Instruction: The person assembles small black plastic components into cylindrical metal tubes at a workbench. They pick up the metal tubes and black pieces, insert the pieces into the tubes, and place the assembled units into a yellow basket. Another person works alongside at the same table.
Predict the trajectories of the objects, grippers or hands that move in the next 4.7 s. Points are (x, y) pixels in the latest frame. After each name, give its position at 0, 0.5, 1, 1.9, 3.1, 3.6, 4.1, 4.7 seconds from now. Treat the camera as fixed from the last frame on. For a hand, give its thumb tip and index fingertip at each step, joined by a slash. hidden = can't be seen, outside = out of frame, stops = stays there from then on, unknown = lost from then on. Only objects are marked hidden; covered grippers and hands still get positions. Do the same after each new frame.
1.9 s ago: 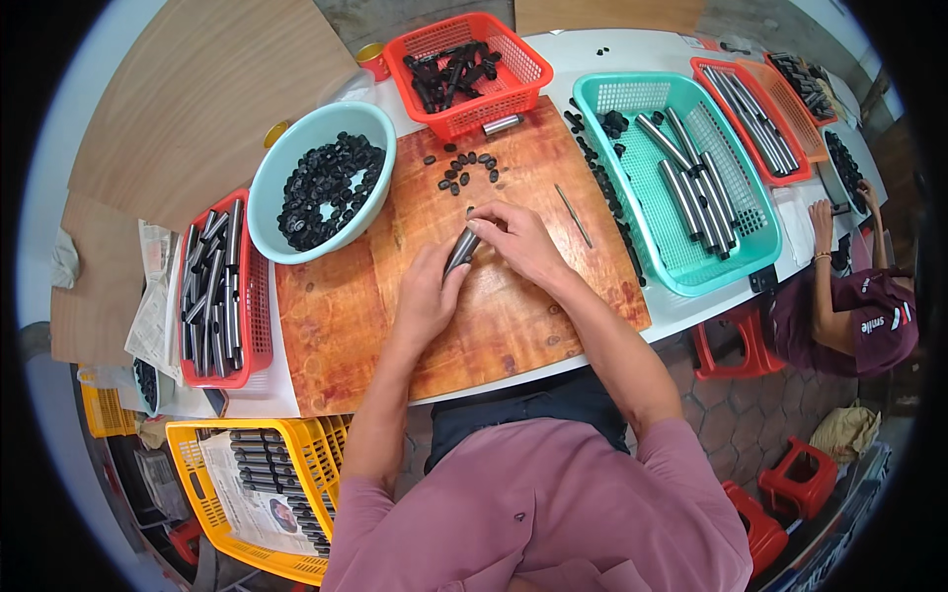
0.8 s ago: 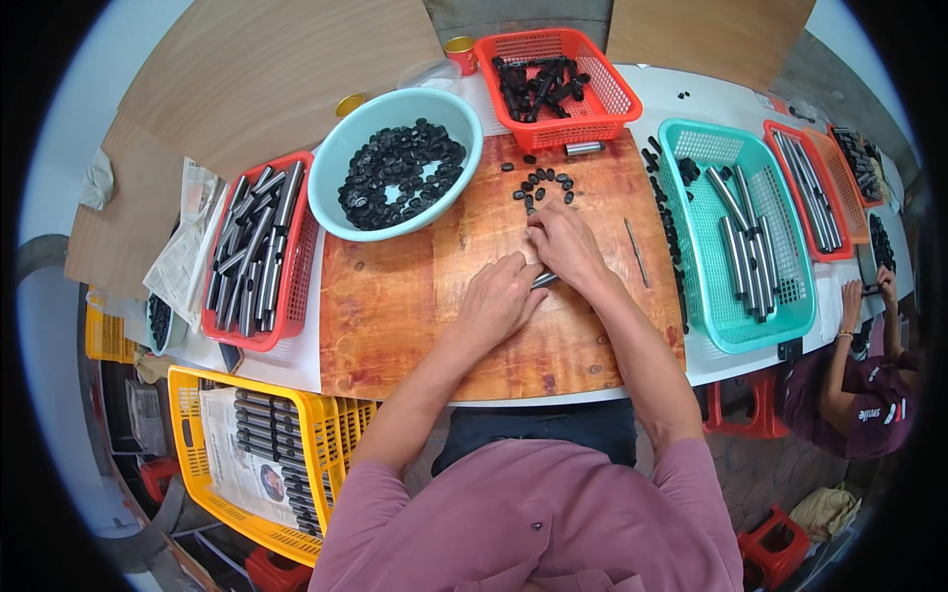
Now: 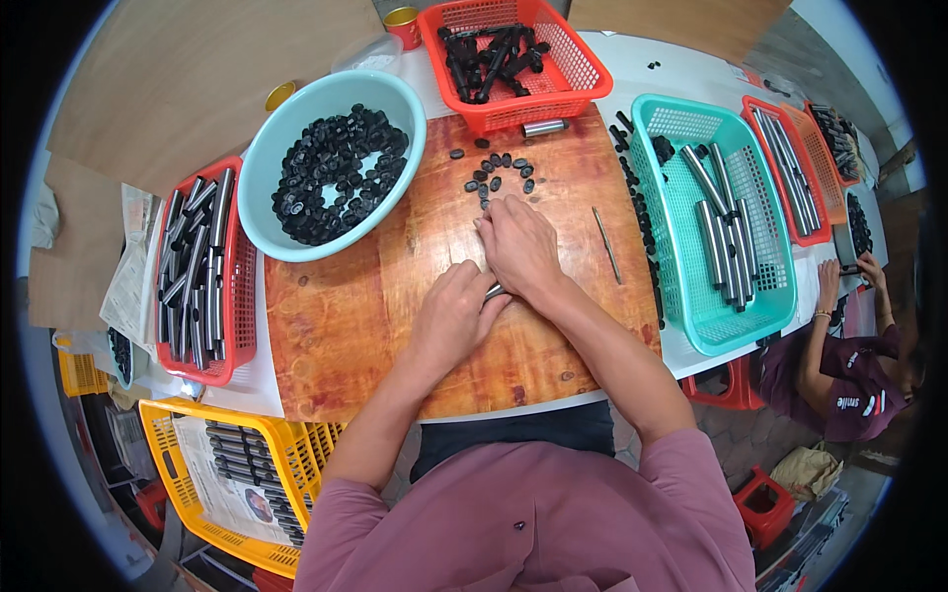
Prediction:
metal tube with black insert: (487, 295) (489, 286) (497, 292) (472, 247) (493, 242) (495, 221) (506, 220) (501, 234)
left hand: (505, 298)/(496, 283) (502, 293)/(495, 272) (507, 298)/(501, 282) (455, 212)/(486, 215) (498, 215)/(513, 211) (489, 212)/(500, 185) (509, 226)/(505, 179) (495, 213)/(518, 205)
right hand: (483, 224)/(496, 219) (490, 210)/(498, 208) (489, 219)/(502, 212) (524, 185)/(510, 198) (524, 190)/(513, 208) (507, 209)/(515, 207) (513, 216)/(525, 208) (525, 216)/(519, 200)

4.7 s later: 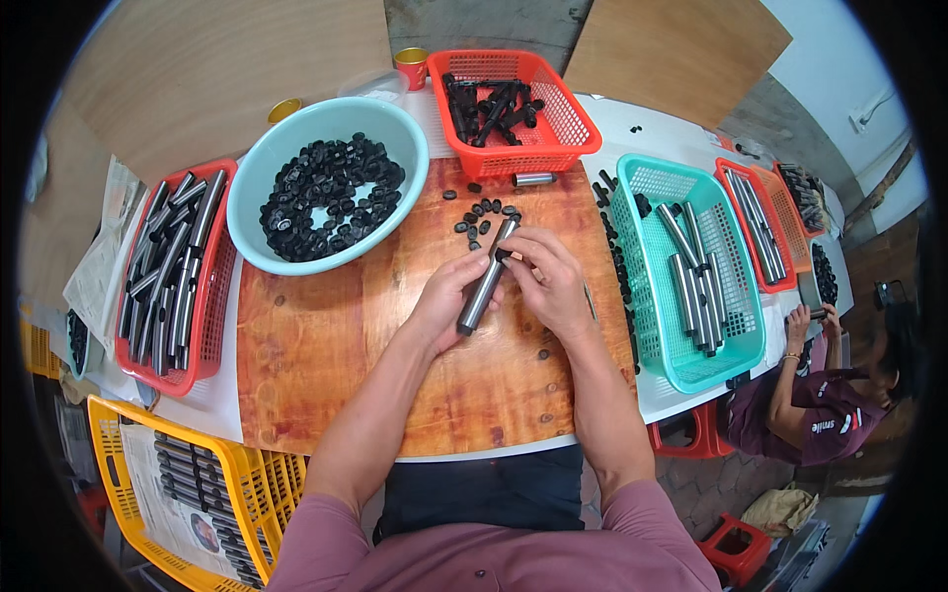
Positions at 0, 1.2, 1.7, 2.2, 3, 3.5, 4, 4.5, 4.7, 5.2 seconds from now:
left hand: (483, 256)/(504, 252) (487, 256)/(506, 266) (493, 257)/(508, 269) (490, 255)/(511, 271) (509, 274)/(515, 260) (507, 276)/(501, 241) (492, 268)/(480, 233) (498, 269)/(483, 235) (502, 275)/(490, 240) (504, 271)/(508, 271)

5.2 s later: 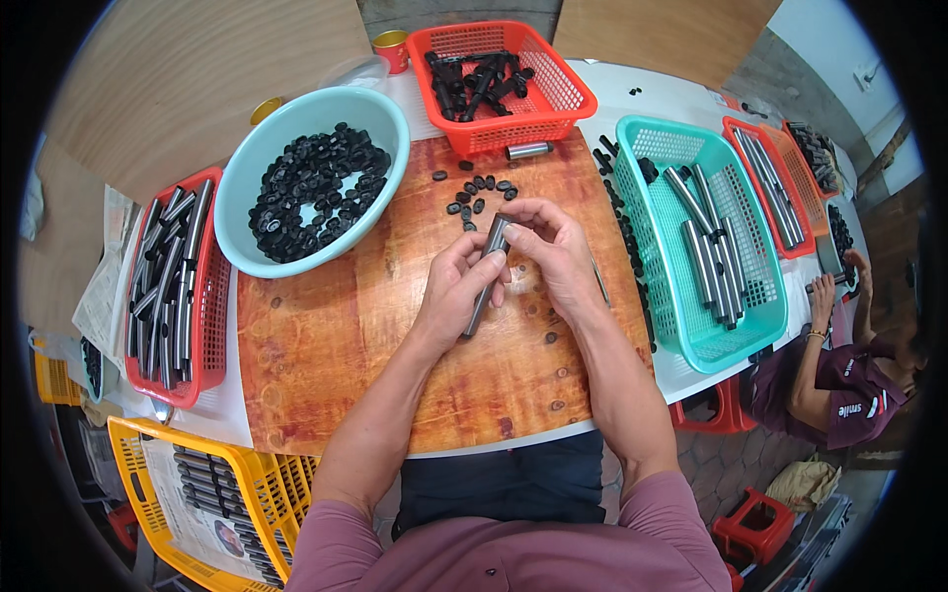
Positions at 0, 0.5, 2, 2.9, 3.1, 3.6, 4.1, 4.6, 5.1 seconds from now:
metal tube with black insert: (484, 275) (484, 286) (467, 282) (462, 296) (464, 298) (463, 299) (461, 307) (461, 297) (468, 309)
left hand: (499, 252)/(506, 251) (490, 247)/(506, 253) (471, 299)/(468, 270) (479, 303)/(467, 285) (478, 306)/(466, 288) (476, 304)/(462, 290) (480, 307)/(468, 292) (476, 302)/(465, 283) (477, 316)/(470, 300)
right hand: (507, 225)/(506, 209) (498, 236)/(495, 215) (488, 271)/(472, 250) (443, 225)/(460, 229) (446, 226)/(463, 232) (452, 222)/(465, 227) (451, 230)/(466, 236) (456, 220)/(469, 226) (456, 234)/(468, 235)

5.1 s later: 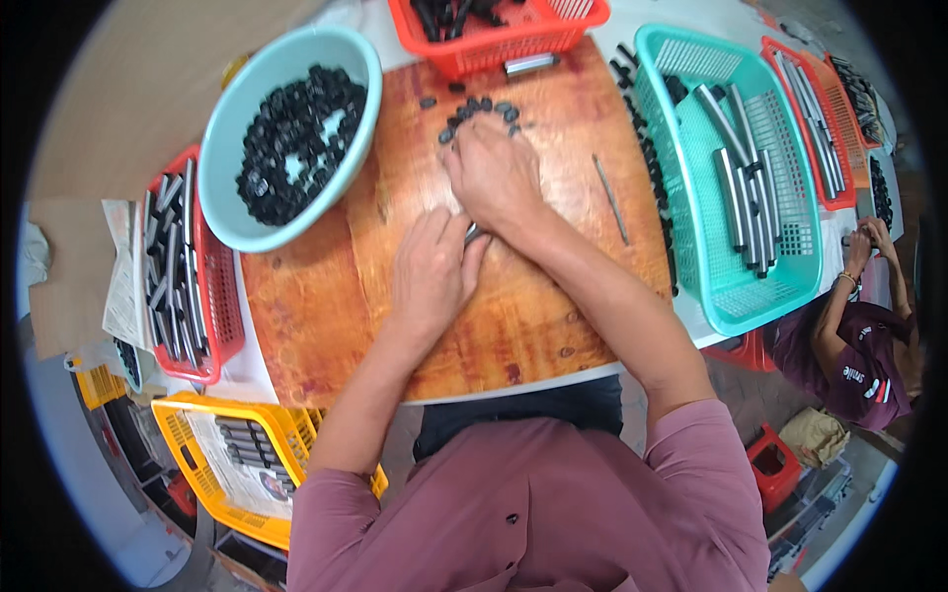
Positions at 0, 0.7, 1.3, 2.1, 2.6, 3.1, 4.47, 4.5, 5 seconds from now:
metal tube with black insert: (470, 234) (451, 224) (469, 220) (447, 225) (452, 227) (446, 226) (432, 238) (430, 236) (315, 365)
left hand: (479, 241)/(469, 225) (474, 226)/(460, 205) (481, 236)/(466, 216) (419, 184)/(457, 185) (432, 185)/(473, 190) (441, 187)/(465, 183) (411, 199)/(442, 202) (408, 197)/(439, 203) (279, 353)/(295, 323)
right hand: (449, 152)/(464, 150) (440, 142)/(457, 141) (448, 144)/(465, 145) (500, 143)/(498, 161) (495, 146)/(498, 159) (494, 146)/(497, 159) (507, 141)/(515, 159) (510, 137)/(520, 157) (515, 130)/(523, 154)

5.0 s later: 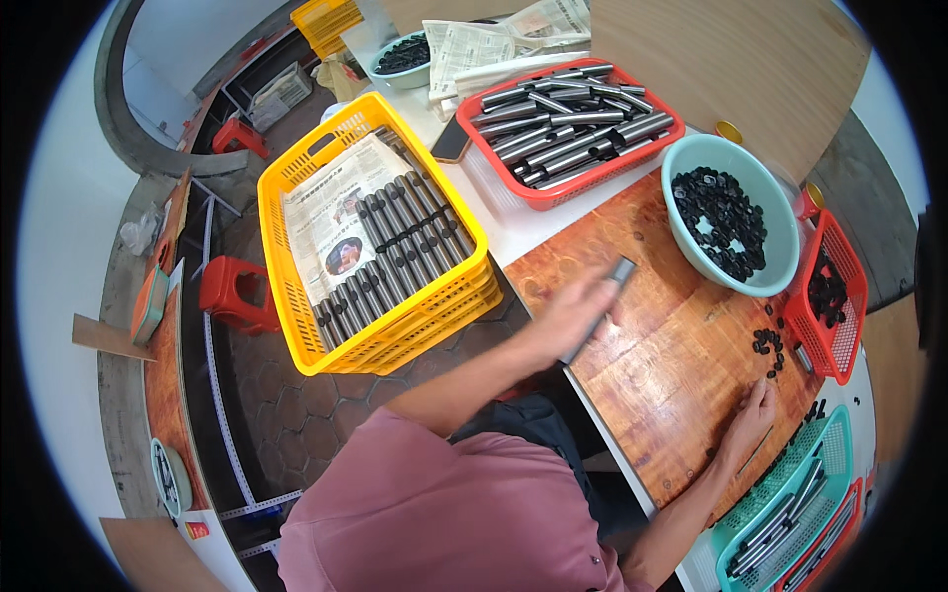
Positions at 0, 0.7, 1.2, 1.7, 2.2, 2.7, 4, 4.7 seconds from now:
metal tube with black insert: (597, 311) (353, 226) (363, 234) (364, 228) hidden hidden hidden hidden
metal tube with side hole: (771, 522) (771, 522) (771, 522) (771, 522) (771, 522) (771, 522) (773, 485) (762, 426)
left hand: (613, 280)/(623, 282) (347, 206)/(348, 212) (367, 228)/(356, 227) (367, 232)/(357, 228) (378, 175)/(370, 155) (693, 378)/(709, 370) (698, 377)/(702, 376) (750, 368)/(754, 366)
right hand: (763, 379)/(749, 391) (762, 381)/(748, 393) (760, 381)/(747, 395) (754, 384)/(744, 399) (743, 377)/(737, 383) (739, 380)/(745, 377) (759, 500)/(760, 499) (748, 437)/(746, 429)

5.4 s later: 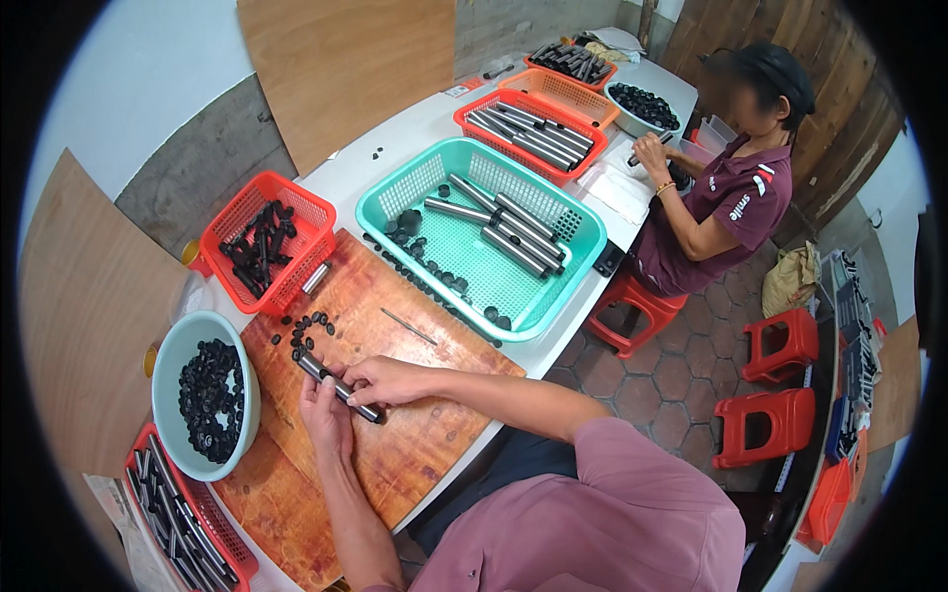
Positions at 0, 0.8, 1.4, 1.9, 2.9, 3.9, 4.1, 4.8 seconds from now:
metal tube with side hole: (339, 386) (339, 384) (372, 328) (415, 320) (504, 270) stops
metal tube with black end cap: (649, 149) (649, 149) (649, 149) (649, 149) (649, 149) (517, 213) (431, 332) (387, 361)
left hand: (326, 377)/(320, 356) (318, 372)/(317, 355) (331, 371)/(321, 352) (335, 370)/(334, 355) (336, 371)/(336, 357) (373, 371)/(360, 341) (428, 371)/(415, 335) (393, 375)/(370, 347)
right hand: (352, 402)/(360, 400) (352, 402)/(351, 391) (382, 344)/(381, 327) (422, 337)/(430, 325) (510, 264)/(512, 256) (539, 214)/(530, 173) (439, 347)/(409, 312) (379, 361)/(362, 338)

